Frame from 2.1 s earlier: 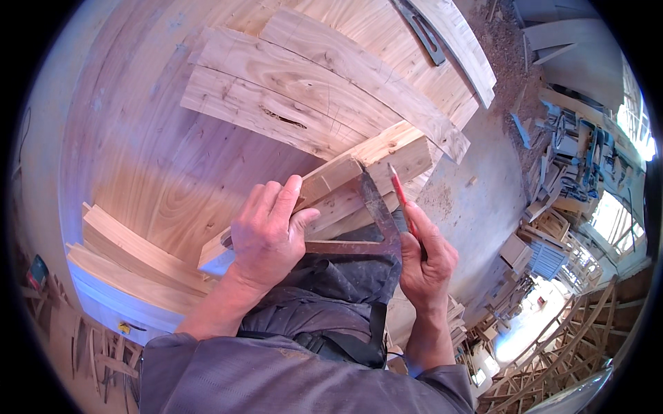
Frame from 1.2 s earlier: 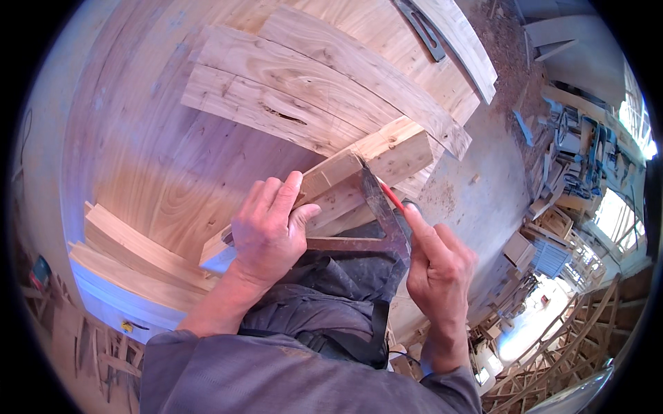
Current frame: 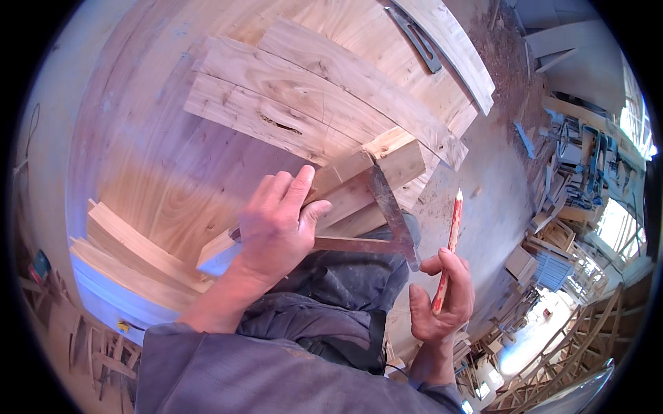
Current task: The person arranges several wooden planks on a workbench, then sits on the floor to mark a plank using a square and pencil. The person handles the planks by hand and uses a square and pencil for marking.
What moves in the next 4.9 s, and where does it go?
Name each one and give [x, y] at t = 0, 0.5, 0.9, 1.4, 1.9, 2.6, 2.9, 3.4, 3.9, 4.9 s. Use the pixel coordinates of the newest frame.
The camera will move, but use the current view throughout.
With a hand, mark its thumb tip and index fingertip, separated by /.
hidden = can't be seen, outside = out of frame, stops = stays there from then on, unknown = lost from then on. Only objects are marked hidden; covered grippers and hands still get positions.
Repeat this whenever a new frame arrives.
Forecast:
red pencil: [451, 248] [427, 248] [422, 232] [420, 219] [419, 208] [437, 235] [409, 246] [417, 280] [415, 278] [409, 274]
triangular carpenter's square: [365, 211] [370, 208] [371, 207] [372, 208] [376, 209] [368, 212] [350, 216] [369, 224] [448, 258] [440, 267]
thick speckled wooden beam: [327, 197] [328, 196] [328, 195] [327, 195] [329, 194] [327, 192] [319, 188] [308, 187] [341, 60] [379, 26]
thick knotted wooden beam: [368, 83] [368, 83] [368, 83] [368, 83] [368, 83] [368, 83] [368, 83] [368, 83] [368, 83] [359, 66]
left hand: [322, 209]/[307, 170] [325, 208]/[313, 168] [324, 210]/[314, 167] [324, 208]/[315, 167] [325, 207]/[315, 166] [322, 200]/[312, 163] [308, 207]/[300, 171] [302, 226]/[284, 187] [319, 88]/[370, 44] [383, 92]/[394, 52]
right hand: [419, 273]/[436, 255] [420, 265]/[433, 251] [412, 249]/[427, 232] [413, 237]/[425, 220] [411, 227]/[422, 209] [426, 241]/[430, 232] [395, 251]/[402, 243] [411, 267]/[404, 271] [428, 286]/[420, 287] [422, 282]/[413, 284]

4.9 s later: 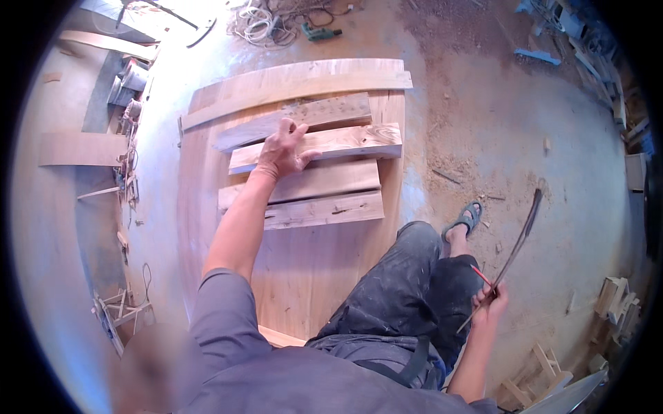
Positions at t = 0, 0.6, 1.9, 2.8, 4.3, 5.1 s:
red pencil: [485, 278] [477, 295] [405, 224] [414, 224] [335, 162] [367, 167]
triangular carpenter's square: [515, 252] [515, 268] [325, 208] [332, 205] [319, 207] [321, 203]
thick knotted wooden beam: [316, 146] [291, 171] [289, 185] [289, 189] [290, 196] [293, 195]
left hand: [319, 155]/[304, 126] [298, 195]/[278, 171] [272, 196]/[257, 180] [275, 196]/[270, 183] [276, 199]/[271, 187] [278, 200]/[271, 186]
right hand: [504, 279]/[493, 287] [497, 298]/[486, 301] [392, 227]/[395, 217] [410, 234]/[402, 227] [336, 165]/[327, 156] [369, 171]/[362, 164]

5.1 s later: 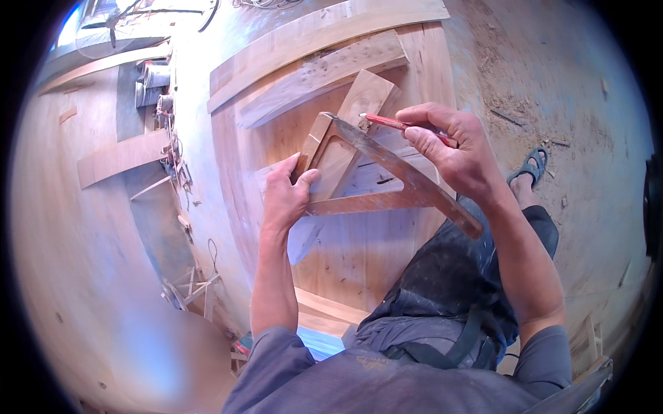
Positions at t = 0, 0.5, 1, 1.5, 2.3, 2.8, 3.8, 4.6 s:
red pencil: [406, 128] [365, 119] [417, 165] [463, 162] [472, 160] [467, 158] [374, 100] [516, 198]
triangular carpenter's square: [365, 169] [367, 167] [365, 170] [373, 159] [378, 155] [376, 154] [369, 159] [444, 196]
left hand: [315, 174]/[306, 159] [316, 173]/[308, 158] [317, 174]/[307, 158] [319, 161]/[307, 147] [318, 158]/[309, 145] [316, 159]/[308, 147] [320, 155]/[312, 144] [338, 193]/[308, 171]
right hand: [409, 134]/[399, 125] [368, 129]/[357, 115] [434, 187]/[425, 174] [467, 175]/[458, 150] [476, 174]/[470, 150] [471, 169]/[465, 147] [387, 105]/[382, 106] [506, 227]/[503, 210]

